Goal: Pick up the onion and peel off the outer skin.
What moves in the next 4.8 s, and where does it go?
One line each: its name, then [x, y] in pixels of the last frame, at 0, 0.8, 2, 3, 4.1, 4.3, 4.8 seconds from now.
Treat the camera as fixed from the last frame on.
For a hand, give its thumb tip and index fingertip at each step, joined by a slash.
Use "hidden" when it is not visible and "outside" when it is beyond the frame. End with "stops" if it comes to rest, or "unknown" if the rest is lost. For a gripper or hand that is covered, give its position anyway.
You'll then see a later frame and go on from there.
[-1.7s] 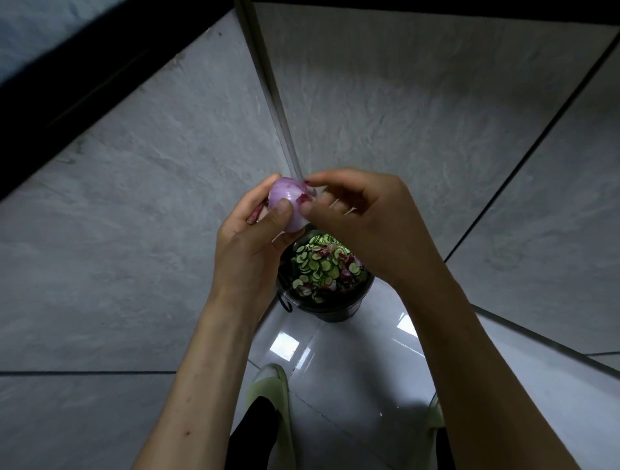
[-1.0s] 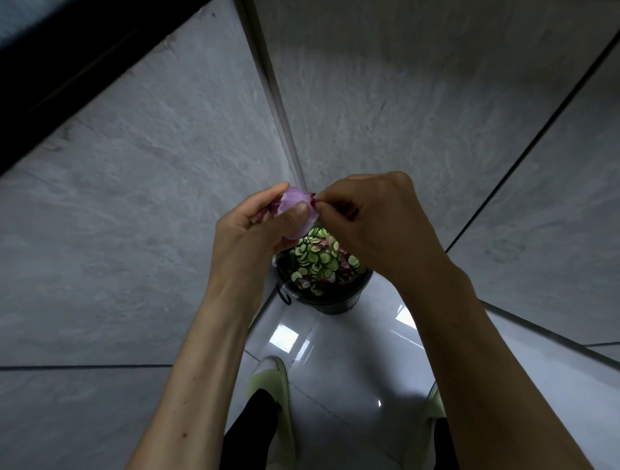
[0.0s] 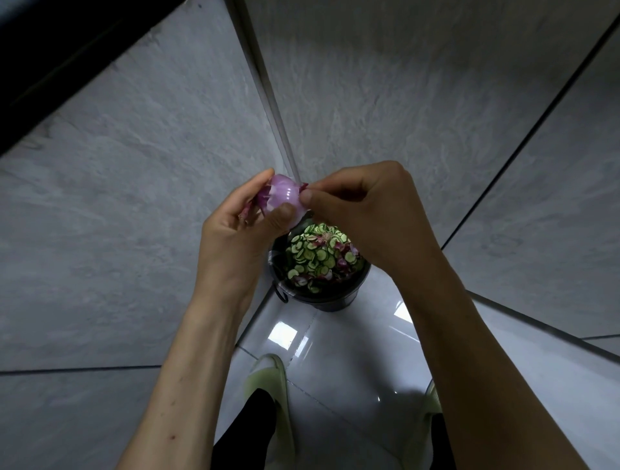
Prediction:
small peeled purple onion: [284, 199] [290, 207] [263, 223] [273, 227] [276, 225] [273, 222] [270, 227]
left hand: [291, 210]/[271, 176] [298, 201]/[282, 188] [251, 219]/[266, 208] [274, 223]/[287, 215] [269, 230]/[274, 207] [272, 226]/[273, 204] [256, 218]/[278, 217]
right hand: [305, 191]/[304, 190] [314, 197]/[317, 207] [338, 217]/[336, 230] [293, 205]/[295, 214] [292, 212]/[293, 217] [305, 205]/[307, 213] [321, 211]/[314, 213]

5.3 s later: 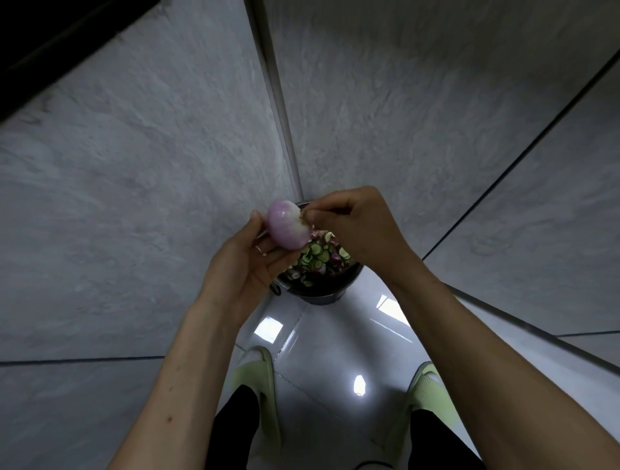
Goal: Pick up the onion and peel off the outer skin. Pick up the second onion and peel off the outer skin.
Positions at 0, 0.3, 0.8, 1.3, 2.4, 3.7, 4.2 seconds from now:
small peeled purple onion: [289, 225] [282, 217] [226, 235] hidden hidden hidden hidden
left hand: [261, 213]/[289, 217] [263, 244]/[268, 227] [177, 233]/[166, 232] unknown
right hand: [310, 218]/[305, 211] [276, 227]/[290, 223] [221, 246]/[232, 188] unknown

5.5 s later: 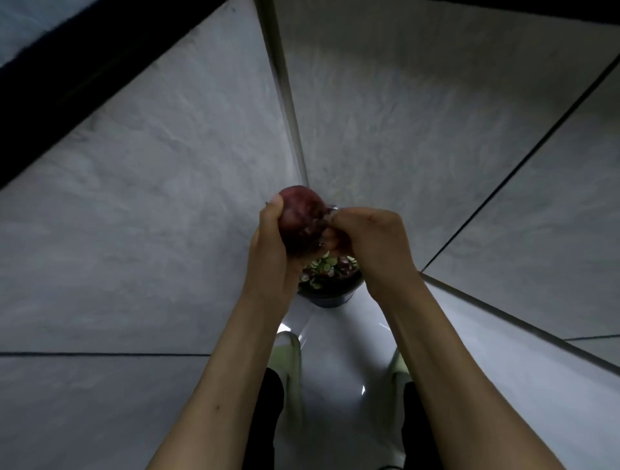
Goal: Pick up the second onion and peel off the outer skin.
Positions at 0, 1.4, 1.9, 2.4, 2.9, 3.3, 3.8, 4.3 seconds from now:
round dark red onion: [300, 217] [283, 214] [303, 206] [305, 204] [314, 210] [313, 210] [318, 214] [320, 218]
left hand: [281, 197]/[303, 207] [261, 193]/[276, 197] [298, 198]/[300, 200] [315, 218]/[288, 183] [327, 214]/[304, 181] [321, 203]/[304, 187] [327, 208]/[306, 186] [320, 212]/[311, 194]
right hand: [329, 218]/[324, 231] [340, 206]/[344, 220] [327, 204]/[325, 197] [336, 196]/[332, 197] [343, 203]/[341, 195] [344, 202]/[338, 196] [350, 205]/[344, 205] [349, 204]/[344, 207]

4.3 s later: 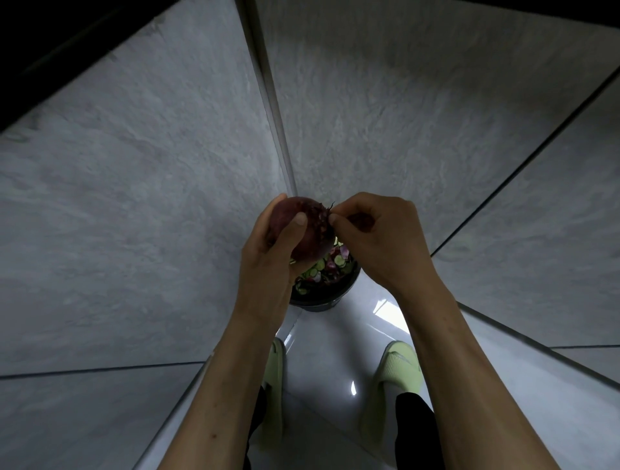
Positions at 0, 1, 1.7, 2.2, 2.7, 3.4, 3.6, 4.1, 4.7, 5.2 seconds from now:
round dark red onion: [301, 228] [302, 226] [286, 227] [289, 226] [277, 227] [283, 248] [289, 243] [286, 209] [276, 144] [218, 82]
left hand: [302, 221]/[294, 200] [289, 211]/[299, 209] [282, 214]/[281, 205] [279, 212]/[282, 207] [264, 217]/[276, 208] [267, 216]/[298, 226] [275, 223]/[291, 221] [249, 169]/[296, 187] [248, 100]/[273, 112] [235, 49]/[239, 52]
right hand: [334, 213]/[328, 215] [336, 212]/[336, 224] [315, 216]/[312, 204] [331, 206]/[324, 220] [337, 213]/[324, 213] [296, 233]/[290, 224] [313, 225]/[308, 224] [312, 205]/[311, 180] [331, 122]/[333, 147] [286, 70]/[283, 85]

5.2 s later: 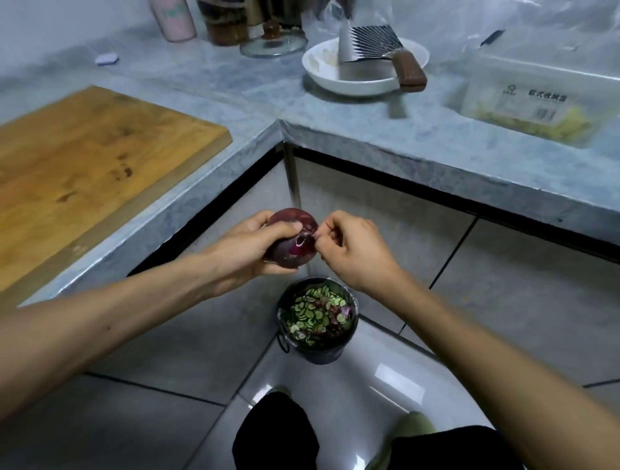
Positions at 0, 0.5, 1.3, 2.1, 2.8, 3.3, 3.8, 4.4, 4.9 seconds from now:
round dark red onion: [292, 237] [291, 216] [292, 226] [286, 259] [283, 269] [279, 277] [273, 283] [291, 269] [296, 275]
left hand: [300, 227]/[298, 222] [297, 201]/[297, 200] [297, 211]/[296, 213] [281, 246]/[281, 244] [269, 256]/[278, 257] [269, 266]/[273, 267] [264, 269]/[266, 273] [284, 248]/[284, 250] [292, 252]/[289, 256]
right hand: [319, 235]/[318, 240] [312, 207]/[312, 210] [323, 232]/[318, 237] [308, 252]/[307, 255] [315, 261]/[309, 266] [330, 268]/[328, 283] [308, 267]/[304, 269] [310, 264]/[306, 260] [318, 267]/[309, 264]

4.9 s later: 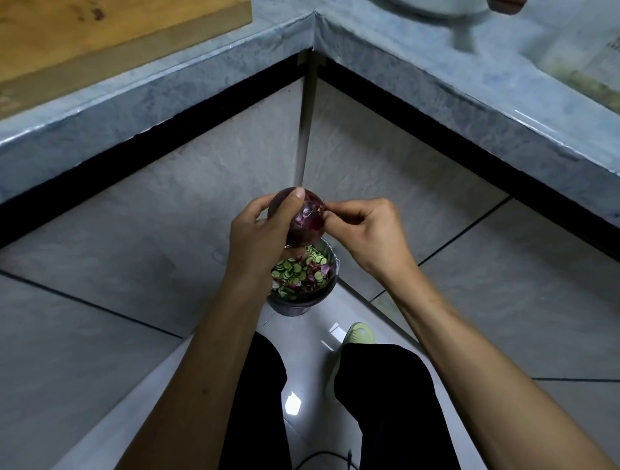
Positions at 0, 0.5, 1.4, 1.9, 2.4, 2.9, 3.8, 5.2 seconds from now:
round dark red onion: [297, 217] [302, 218] [315, 215] [305, 221] [267, 239] [270, 249] [308, 228] [309, 249]
left hand: [299, 189]/[292, 194] [299, 187]/[295, 195] [303, 187]/[309, 194] [286, 196]/[301, 207] [248, 222]/[263, 232] [254, 232]/[266, 240] [292, 185]/[311, 201] [304, 210]/[315, 224]
right hand: [325, 214]/[315, 208] [329, 218]/[327, 212] [355, 216]/[353, 220] [354, 220]/[352, 224] [332, 242]/[335, 253] [323, 242]/[319, 250] [331, 223]/[332, 223] [345, 243]/[344, 255]

